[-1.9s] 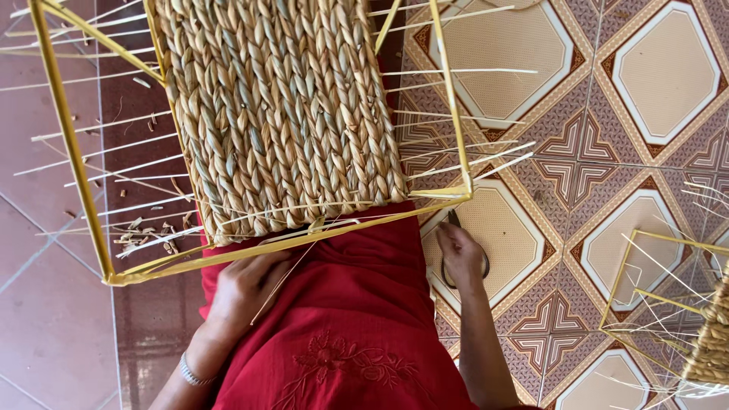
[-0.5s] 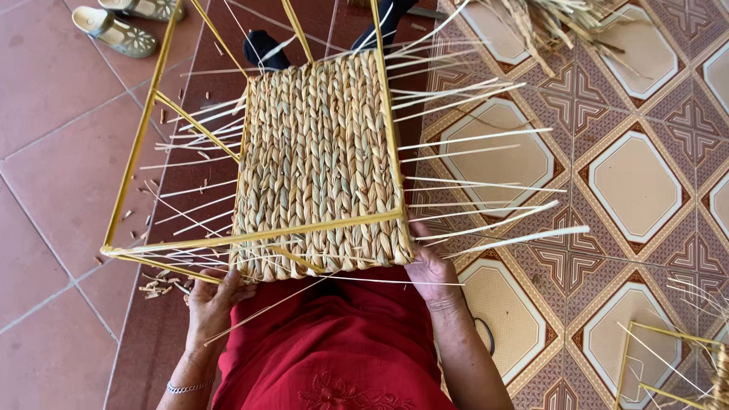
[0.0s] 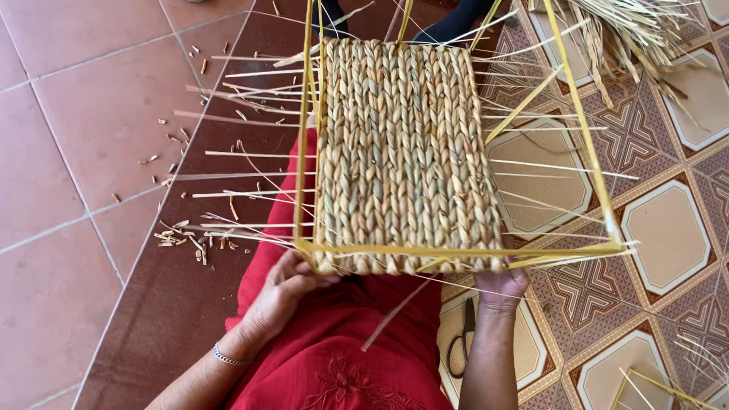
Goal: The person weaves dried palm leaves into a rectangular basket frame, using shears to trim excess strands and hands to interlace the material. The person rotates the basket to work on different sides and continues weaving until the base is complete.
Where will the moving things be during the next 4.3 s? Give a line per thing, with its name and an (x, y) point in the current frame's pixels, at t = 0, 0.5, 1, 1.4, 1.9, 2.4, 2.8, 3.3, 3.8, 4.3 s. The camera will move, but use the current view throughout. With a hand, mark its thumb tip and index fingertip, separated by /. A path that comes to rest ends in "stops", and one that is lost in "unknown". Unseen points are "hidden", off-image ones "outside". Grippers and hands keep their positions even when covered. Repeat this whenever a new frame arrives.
yellow basket frame with woven base: (404, 157) (407, 160) (407, 177) (393, 159) (408, 140) (406, 131) (404, 139) (405, 140) (416, 142) (427, 145)
left hand: (313, 277)/(322, 251) (324, 253)/(340, 253) (314, 274)/(319, 252) (307, 239)/(316, 237) (308, 236)/(317, 221) (327, 255)/(315, 228) (331, 250)/(334, 221) (323, 265)/(320, 234) (360, 291)/(363, 262) (410, 272)/(423, 259)
right hand: (509, 257)/(504, 241) (501, 279)/(483, 264) (474, 293)/(465, 288) (435, 300)/(432, 289) (391, 253)/(386, 244) (357, 242)/(379, 196) (346, 287)/(352, 207) (346, 263)/(346, 242) (400, 287)/(394, 279) (490, 308)/(484, 274)

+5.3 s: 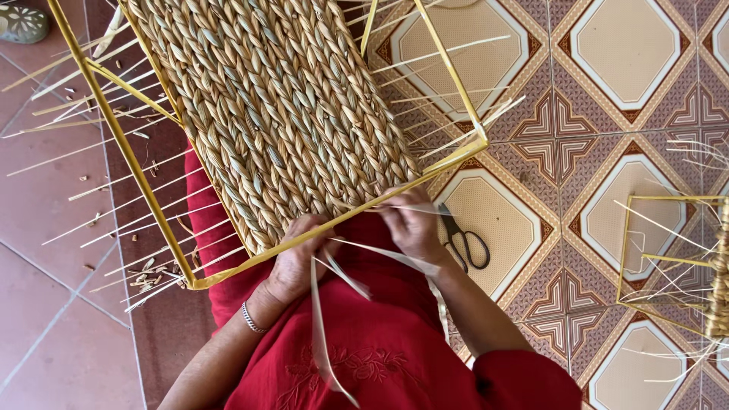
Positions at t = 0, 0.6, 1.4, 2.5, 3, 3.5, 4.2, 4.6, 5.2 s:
yellow basket frame with woven base: (264, 102) (272, 112) (273, 105) (262, 112) (260, 119) (279, 109) (269, 102) (265, 102) (271, 113)
left hand: (336, 241)/(331, 232) (286, 226)/(306, 228) (325, 240)/(327, 228) (313, 239)/(313, 220) (322, 244)/(322, 222) (345, 238)/(357, 210) (337, 224)/(342, 201) (338, 231)/(338, 215) (351, 232)/(350, 208)
right hand: (378, 207)/(380, 203) (389, 229)/(390, 222) (392, 202)/(392, 187) (413, 196)/(404, 192) (404, 203)/(404, 197) (366, 212)/(363, 200) (373, 177)/(369, 159) (422, 200)/(421, 174) (391, 211)/(400, 202)

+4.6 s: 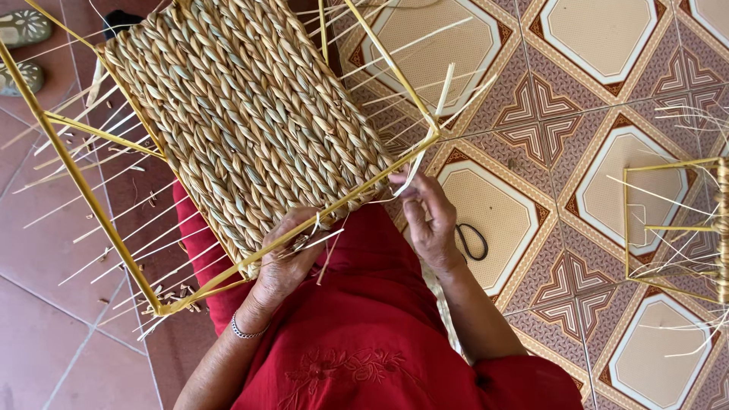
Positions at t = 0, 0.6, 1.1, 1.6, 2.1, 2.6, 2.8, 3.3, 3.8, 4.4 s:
yellow basket frame with woven base: (245, 116) (252, 126) (250, 114) (251, 109) (246, 116) (232, 114) (228, 128) (226, 120) (244, 126) (242, 132)
left hand: (329, 235)/(326, 219) (343, 235)/(338, 211) (347, 213)/(348, 197) (357, 212)/(359, 197) (334, 223)/(324, 215) (265, 223)/(270, 214) (285, 221)/(281, 207) (288, 258)/(280, 238) (245, 292)/(259, 268) (163, 334)/(200, 320)
right hand: (407, 197)/(404, 171) (382, 211)/(391, 201) (352, 213)/(351, 203) (357, 208)/(360, 184) (351, 194)/(348, 179) (367, 194)/(361, 183) (355, 205)/(350, 188) (450, 198)/(447, 191) (420, 176)/(403, 170) (400, 168)/(387, 159)

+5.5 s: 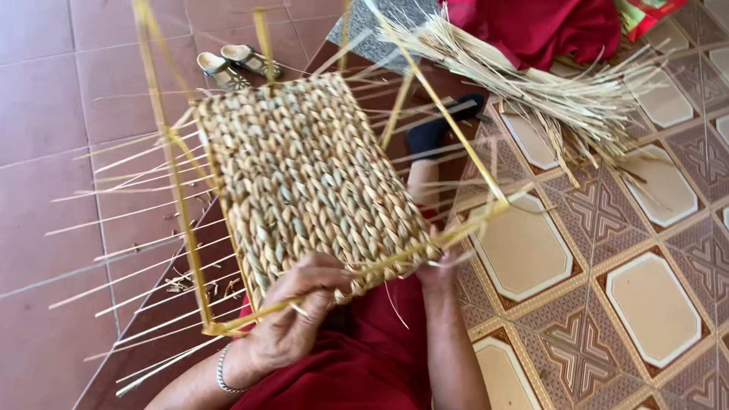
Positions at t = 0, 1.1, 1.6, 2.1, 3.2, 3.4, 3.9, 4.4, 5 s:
yellow basket frame with woven base: (310, 188) (252, 153) (311, 171) (327, 175) (345, 137) (351, 143) (352, 161) (358, 166) (340, 158)
left hand: (326, 291)/(343, 278) (280, 238)/(227, 174) (222, 278)/(228, 269) (148, 185)/(158, 182) (220, 87)/(227, 85) (227, 81)/(236, 80) (238, 74)/(245, 80) (235, 86)/(241, 77) (347, 197)/(349, 121)
right hand: (447, 226)/(423, 217) (336, 201)/(324, 197) (407, 177)/(393, 170) (420, 185)/(408, 180) (488, 202)/(482, 184) (506, 208)/(482, 194) (518, 205)/(496, 215) (522, 219)/(497, 227) (447, 209)/(466, 208)

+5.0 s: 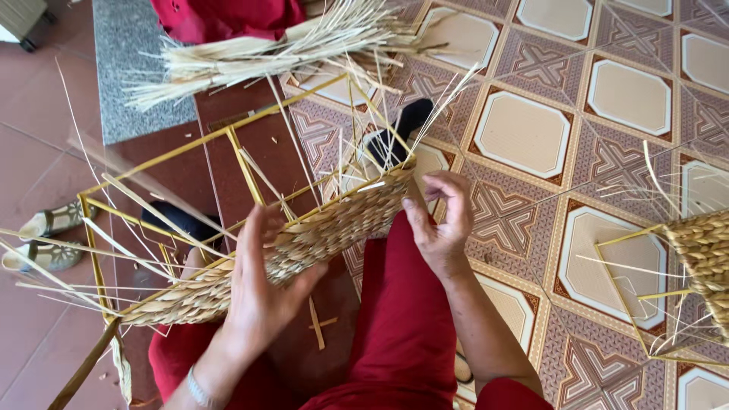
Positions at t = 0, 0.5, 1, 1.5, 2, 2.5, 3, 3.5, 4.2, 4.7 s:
yellow basket frame with woven base: (279, 245) (272, 245) (268, 238) (267, 243) (267, 240) (269, 243) (270, 239) (266, 247) (264, 238) (274, 242)
left hand: (318, 271)/(257, 211) (370, 192)/(324, 118) (381, 198)/(359, 154) (387, 165)/(386, 164) (347, 208)/(345, 210) (344, 244)/(344, 223) (369, 193)/(372, 196) (326, 181)/(324, 187) (324, 155)/(321, 147) (328, 178)/(326, 185)
right hand: (407, 197)/(423, 183) (390, 181)/(445, 103) (337, 196)/(367, 109) (366, 190)/(386, 135) (373, 207)/(374, 202) (376, 203)/(382, 204) (376, 196)/(382, 200) (412, 155)/(417, 132) (391, 178)/(419, 143) (330, 238)/(327, 219)

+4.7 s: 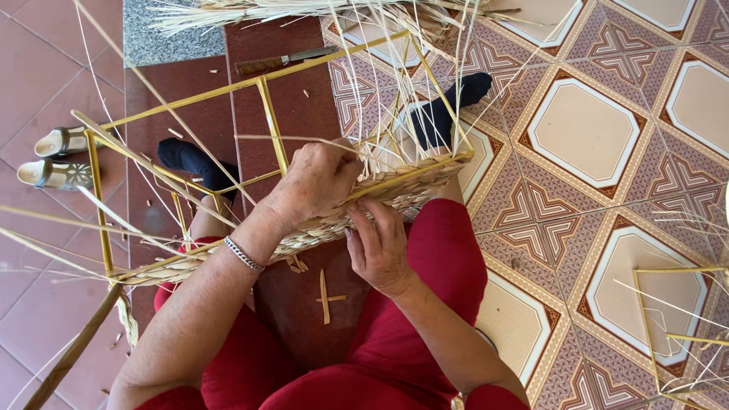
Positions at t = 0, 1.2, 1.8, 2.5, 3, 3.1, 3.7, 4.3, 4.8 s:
yellow basket frame with woven base: (290, 222) (295, 232) (304, 265) (328, 268) (322, 264) (318, 262) (311, 254) (285, 234) (286, 243)
left hand: (354, 161)/(350, 168) (334, 192)/(330, 168) (364, 272)/(360, 225) (360, 317)/(367, 284) (358, 309)/(364, 279) (357, 300)/(362, 271) (346, 271)/(349, 255) (339, 231)/(336, 220) (353, 205)/(332, 224)
right hand: (349, 225)/(348, 205) (393, 179)/(397, 175) (382, 286)/(392, 265) (382, 311)/(380, 311) (383, 318)/(379, 316) (373, 285)/(369, 282) (316, 262)/(343, 217) (374, 190)/(377, 180) (379, 175)/(382, 174)

